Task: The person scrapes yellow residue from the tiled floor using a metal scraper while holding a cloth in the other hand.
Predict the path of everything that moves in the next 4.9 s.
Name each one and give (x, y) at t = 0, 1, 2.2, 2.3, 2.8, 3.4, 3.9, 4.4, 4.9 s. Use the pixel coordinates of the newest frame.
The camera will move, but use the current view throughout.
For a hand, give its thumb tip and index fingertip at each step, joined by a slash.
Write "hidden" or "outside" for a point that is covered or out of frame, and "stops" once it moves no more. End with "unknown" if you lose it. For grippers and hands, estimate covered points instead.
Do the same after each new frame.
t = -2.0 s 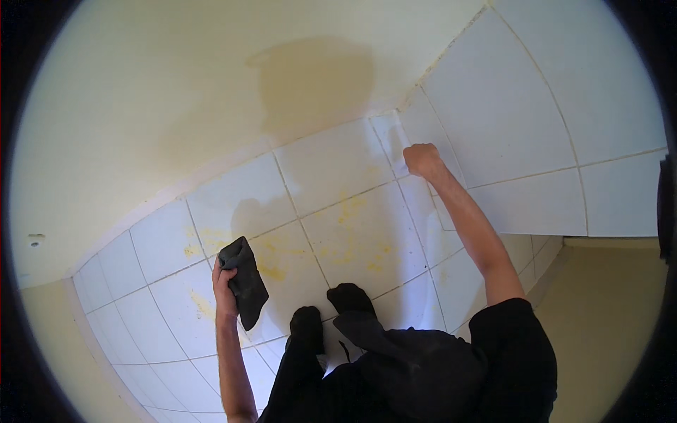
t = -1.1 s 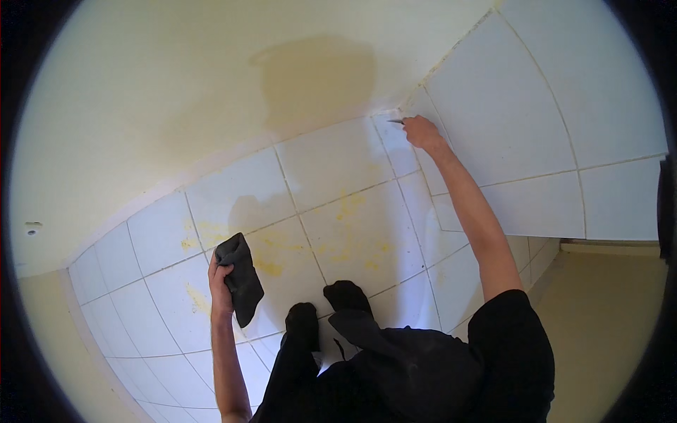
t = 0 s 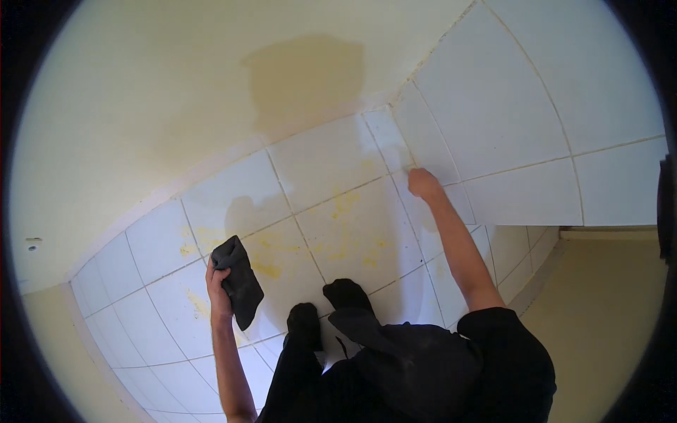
dark gray cloth: (239, 281) (242, 279) (245, 277) (247, 276) (244, 277) (293, 278) (288, 283) (280, 287) (280, 286)
metal scraper: (409, 173) (406, 167) (396, 192) (391, 192) (391, 181) (307, 249) (290, 249) (279, 254) (278, 252)
left hand: (224, 271)/(225, 250) (228, 271)/(229, 248) (232, 265)/(234, 244) (233, 265)/(235, 244) (230, 265)/(232, 244) (294, 248)/(301, 236) (283, 248)/(296, 248) (276, 250)/(288, 249) (271, 252)/(283, 251)
right hand: (412, 175)/(412, 165) (402, 177)/(406, 159) (396, 194)/(392, 195) (390, 200)/(383, 199) (387, 186)/(380, 190) (325, 241)/(323, 233) (509, 376)/(582, 354) unknown

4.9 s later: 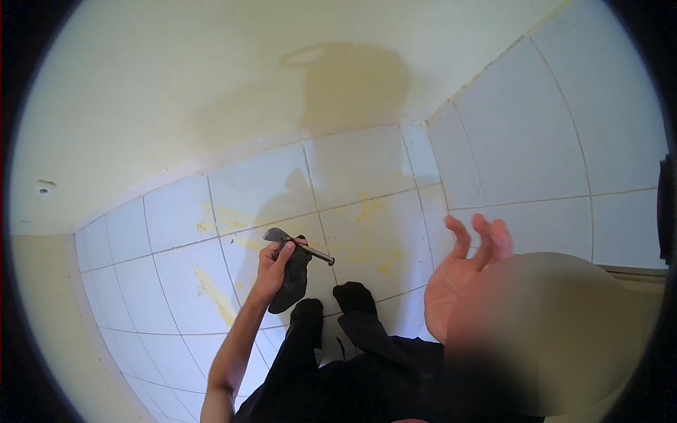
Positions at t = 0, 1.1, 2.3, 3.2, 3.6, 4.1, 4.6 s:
metal scraper: (298, 244) (303, 242) (430, 172) stops
left hand: (291, 243)/(303, 245) (304, 250)/(313, 246) (294, 240)/(304, 236) stops
right hand: (480, 342)/(493, 272) (322, 258)/(319, 232) (430, 180)/(431, 170) (426, 174)/(426, 172) (429, 175)/(428, 180) (427, 170)/(426, 170) (424, 175)/(427, 171)

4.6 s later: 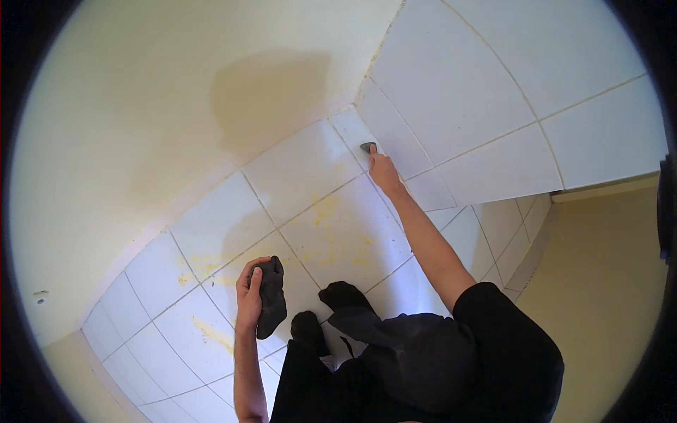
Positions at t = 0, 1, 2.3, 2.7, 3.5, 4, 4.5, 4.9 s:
metal scraper: (373, 153) (369, 156) hidden (368, 136) (367, 167) (363, 151) (357, 139) (352, 143)
right hand: (370, 155)/(373, 150) (365, 158)/(375, 169) (368, 156)/(383, 163) (361, 140)/(371, 147) (367, 161)/(370, 171) (357, 152)/(366, 161) (356, 147)/(359, 150) (355, 150)/(357, 150)

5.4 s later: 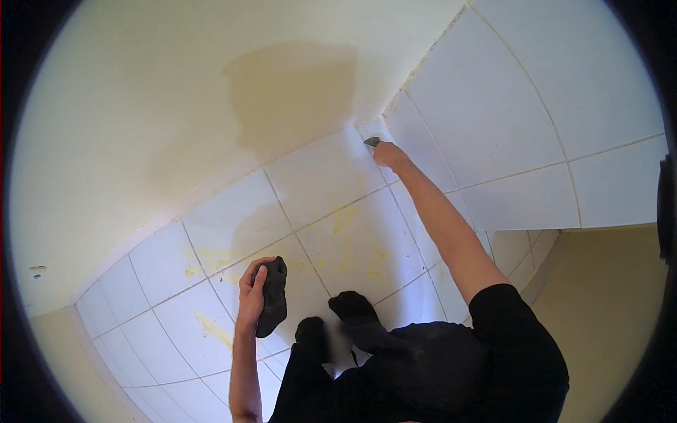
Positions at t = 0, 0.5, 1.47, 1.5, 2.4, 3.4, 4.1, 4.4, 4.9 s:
dark gray cloth: (273, 296) (265, 299) (303, 298) (302, 299) (282, 303) (272, 298) stops
metal scraper: (377, 146) (376, 147) (297, 257) (295, 257) (381, 135) (382, 137) (379, 124) (378, 140) (375, 144)
left hand: (264, 267)/(273, 262) (255, 269)/(264, 264) (295, 261)/(306, 257) (293, 261)/(305, 261) (272, 271)/(286, 266) (259, 267)/(274, 262) stops
right hand: (370, 152)/(379, 158) (370, 150)/(381, 156) (308, 252)/(310, 249) (308, 253)/(309, 248) (381, 144)/(384, 139) (385, 151)/(385, 133) (385, 136)/(383, 132) (378, 149)/(381, 144) (375, 153)/(377, 148)

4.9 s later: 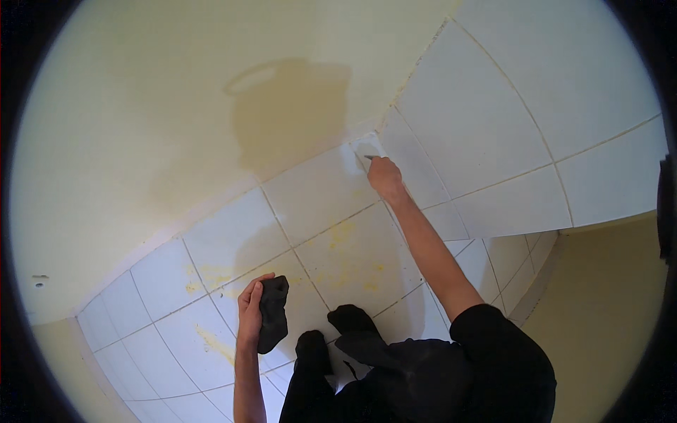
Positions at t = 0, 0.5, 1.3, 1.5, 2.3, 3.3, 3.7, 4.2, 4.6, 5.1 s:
metal scraper: (376, 159) (386, 153) (390, 163) (398, 173) hidden (396, 160) (395, 156) (400, 175) (404, 190) (403, 187)
right hand: (375, 167)/(378, 162) (384, 162)/(386, 150) (390, 172)/(390, 159) (401, 183)/(400, 177) (402, 193)/(399, 189) (390, 166)/(395, 169) (401, 168)/(401, 166) (404, 177)/(406, 176) (403, 180)/(408, 180) (397, 198)/(399, 200)

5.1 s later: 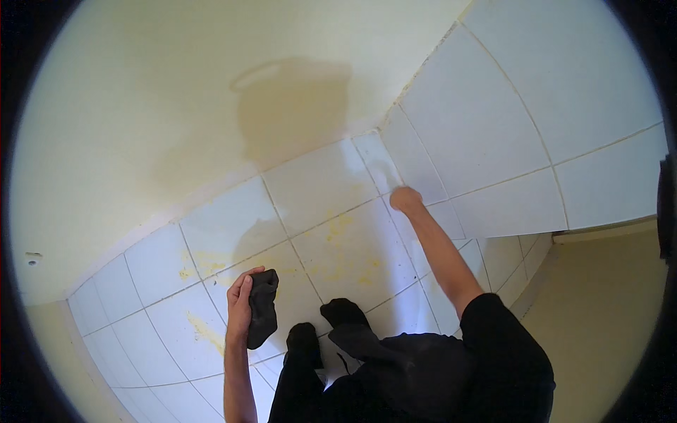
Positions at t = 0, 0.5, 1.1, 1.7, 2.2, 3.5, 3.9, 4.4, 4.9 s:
dark gray cloth: (262, 308) (267, 305) (268, 306) (260, 308) (263, 305) (253, 295) (250, 292) (246, 297) hidden
metal scraper: (402, 185) (402, 182) (385, 148) (385, 179) (400, 164) (390, 161) (390, 145) (388, 145) (382, 149)
left hand: (250, 275)/(263, 270) (256, 273)/(269, 269) (256, 274)/(271, 269) (248, 276)/(261, 271) (252, 273)/(266, 269) (244, 260)/(259, 257) (232, 261)/(247, 257) (225, 266)/(240, 262) unknown
right hand: (395, 195)/(397, 198) (400, 193)/(400, 191) (388, 165)/(387, 147) (386, 186)/(391, 184) (394, 168)/(397, 169) (392, 157)/(396, 169) (384, 145)/(383, 161) stops

